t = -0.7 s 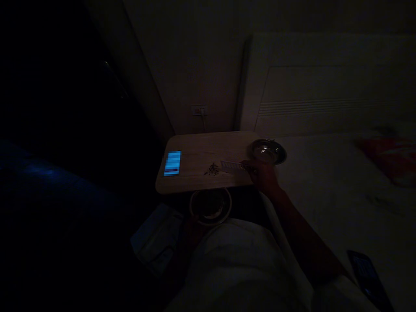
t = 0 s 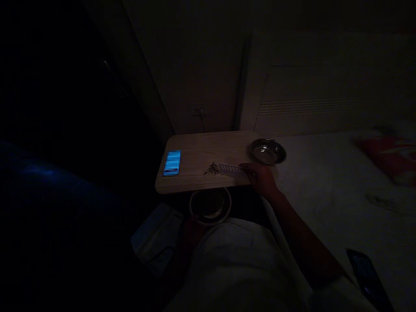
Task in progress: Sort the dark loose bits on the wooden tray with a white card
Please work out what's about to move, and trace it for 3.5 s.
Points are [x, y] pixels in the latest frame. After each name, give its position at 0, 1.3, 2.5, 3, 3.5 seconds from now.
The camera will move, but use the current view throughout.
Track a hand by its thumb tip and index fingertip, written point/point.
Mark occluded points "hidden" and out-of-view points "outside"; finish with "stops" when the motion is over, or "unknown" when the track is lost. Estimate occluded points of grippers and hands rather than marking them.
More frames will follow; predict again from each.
white printed card: [231, 172] [236, 171] [231, 185] [232, 179] [235, 173]
right hand: [246, 171]/[238, 166] [250, 171]/[242, 166] [247, 188]/[240, 183] [243, 177]/[239, 172] [245, 170]/[242, 166]

